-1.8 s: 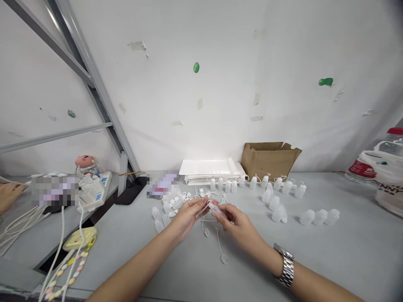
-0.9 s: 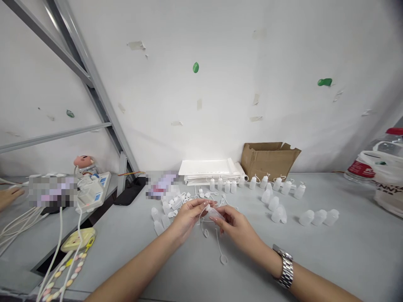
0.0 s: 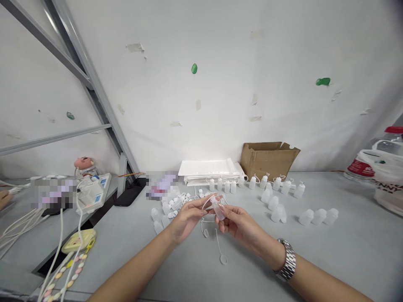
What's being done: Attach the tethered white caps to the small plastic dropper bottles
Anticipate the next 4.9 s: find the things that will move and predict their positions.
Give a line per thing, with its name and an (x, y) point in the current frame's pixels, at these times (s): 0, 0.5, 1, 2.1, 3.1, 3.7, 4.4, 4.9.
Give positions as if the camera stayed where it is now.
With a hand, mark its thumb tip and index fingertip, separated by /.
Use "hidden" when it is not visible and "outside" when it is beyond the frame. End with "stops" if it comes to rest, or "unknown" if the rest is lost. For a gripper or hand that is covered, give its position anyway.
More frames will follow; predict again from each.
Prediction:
left hand: (209, 211)/(218, 194) (206, 202)/(213, 201) (208, 202)/(216, 201) (209, 204)/(216, 202) (208, 199)/(220, 203) (208, 201)/(217, 202) (209, 202)/(218, 202) (208, 199)/(219, 205)
right hand: (222, 205)/(217, 219) (213, 216)/(213, 213) (217, 219)/(214, 220) (215, 218)/(216, 221) (219, 209)/(223, 225) (216, 216)/(218, 220) (217, 218)/(214, 216) (215, 208)/(221, 223)

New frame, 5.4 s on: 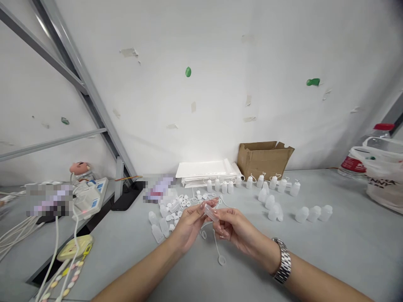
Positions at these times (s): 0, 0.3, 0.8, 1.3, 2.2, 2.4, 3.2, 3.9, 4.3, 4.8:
small translucent dropper bottle: (211, 213) (212, 210) (213, 211) (211, 212) (209, 214) (209, 215) (210, 214) (208, 212) (213, 203) (215, 201)
white plastic tether with ring: (206, 205) (210, 202) (209, 202) (204, 205) (205, 207) (208, 206) (204, 211) (201, 212) (205, 202) (208, 200)
left hand: (206, 203)/(215, 206) (206, 203)/(215, 205) (207, 204)/(217, 208) (204, 201)/(212, 202) (205, 201)/(211, 205) (205, 202)/(211, 204) (206, 202)/(212, 200) (202, 200)/(211, 200) (193, 191)/(199, 187) (186, 205)/(194, 202)
right hand: (214, 210)/(217, 225) (214, 207)/(214, 220) (211, 210)/(215, 221) (215, 208)/(210, 224) (211, 211)/(211, 226) (210, 212)/(213, 227) (211, 211)/(212, 227) (214, 209)/(209, 224) (218, 202)/(212, 216) (220, 199)/(215, 213)

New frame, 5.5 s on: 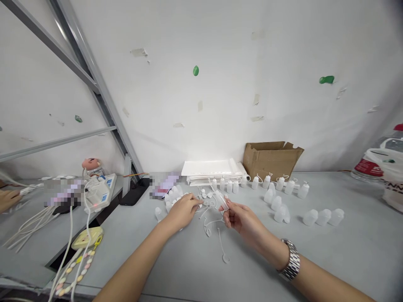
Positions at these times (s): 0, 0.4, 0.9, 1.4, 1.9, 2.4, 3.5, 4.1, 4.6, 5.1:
small translucent dropper bottle: (221, 200) (221, 200) (221, 201) (218, 205) (215, 214) (214, 213) (219, 210) (217, 209) stops
white plastic tether with ring: (213, 195) (213, 194) (214, 195) (212, 203) (205, 215) (205, 214) (209, 213) (207, 214) (205, 211) (205, 211)
small white cap: hidden (200, 205) (202, 203) (210, 198) (209, 206) stops
left hand: (199, 206)/(205, 203) (201, 206)/(204, 205) (203, 204)/(203, 204) (210, 199)/(211, 196) (208, 200)/(212, 200) (208, 200)/(209, 195) (212, 203)/(213, 201) (210, 202)/(209, 202) stops
right hand: (226, 199)/(221, 213) (226, 198)/(221, 213) (226, 199)/(221, 213) (217, 209)/(222, 215) (212, 220)/(223, 220) (214, 222)/(223, 222) (221, 201)/(220, 220) (222, 202)/(222, 223) (218, 206)/(218, 214) (216, 210)/(219, 215)

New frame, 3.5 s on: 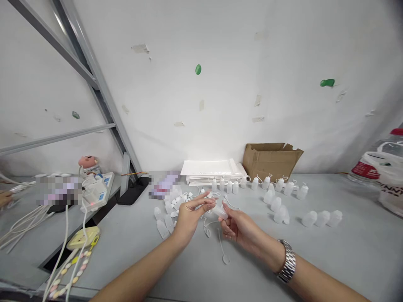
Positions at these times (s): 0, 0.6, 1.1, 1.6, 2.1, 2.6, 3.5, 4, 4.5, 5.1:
left hand: (212, 204)/(214, 201) (211, 203)/(210, 202) (208, 201)/(207, 200) (209, 203)/(207, 202) (214, 204)/(215, 198) (217, 211)/(217, 212) (213, 202)/(218, 201) (210, 200)/(215, 206) (209, 206)/(214, 210) (211, 202)/(213, 201)
right hand: (222, 202)/(220, 220) (222, 203)/(223, 223) (219, 207)/(219, 215) (217, 210)/(220, 216) (224, 201)/(221, 216) (226, 200)/(226, 214) (221, 206)/(218, 223) (219, 208)/(223, 218) (221, 206)/(226, 214) (219, 213)/(224, 218)

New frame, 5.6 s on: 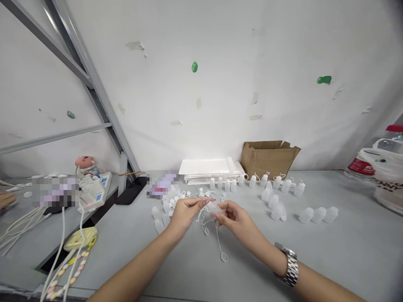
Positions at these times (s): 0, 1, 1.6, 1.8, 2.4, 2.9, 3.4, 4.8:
small translucent dropper bottle: (216, 211) (221, 199) (216, 208) (216, 207) (217, 205) (216, 208) (217, 209) (218, 214)
white plastic tether with ring: (203, 210) (210, 194) (204, 198) (204, 198) (205, 196) (204, 198) (206, 202) (216, 205)
small white cap: (210, 206) (213, 194) (208, 204) (208, 203) (208, 201) (208, 204) (209, 206) (216, 212)
left hand: (208, 200)/(213, 199) (196, 189)/(203, 192) (197, 193)/(199, 191) (200, 195)/(202, 195) (200, 196)/(202, 196) (202, 196)/(205, 198) (205, 200)/(206, 202) (219, 215)/(225, 218)
right hand: (214, 211)/(216, 213) (224, 202)/(224, 201) (218, 211)/(216, 211) (218, 211)/(217, 213) (218, 210)/(217, 212) (219, 213)/(219, 210) (220, 213)/(220, 213) (224, 209)/(214, 200)

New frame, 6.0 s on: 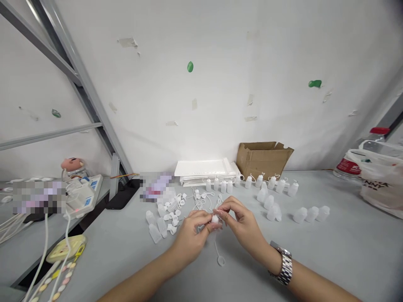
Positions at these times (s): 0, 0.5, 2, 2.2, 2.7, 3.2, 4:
small translucent dropper bottle: (215, 221) (221, 204) (287, 188) stops
white plastic tether with ring: (214, 212) (224, 194) hidden hidden hidden hidden hidden
small white cap: (215, 218) (224, 196) hidden hidden hidden hidden hidden
small translucent dropper bottle: (323, 213) (323, 213) (323, 213) (328, 215) (334, 199) (215, 199) (204, 217)
white plastic tether with ring: (201, 227) (201, 227) (200, 213) (191, 217) (207, 211) (207, 200) (211, 206)
left hand: (216, 221)/(222, 229) (210, 212)/(213, 202) (199, 211)/(199, 213) (197, 204)/(195, 210) (207, 213)/(210, 206) (203, 208)/(205, 207) (204, 203)/(208, 201)
right hand: (219, 209)/(218, 215) (228, 192)/(227, 197) (334, 220)/(325, 210) (324, 217)/(320, 212) (318, 200)/(328, 203) (214, 200)/(218, 201) (204, 223)/(206, 225)

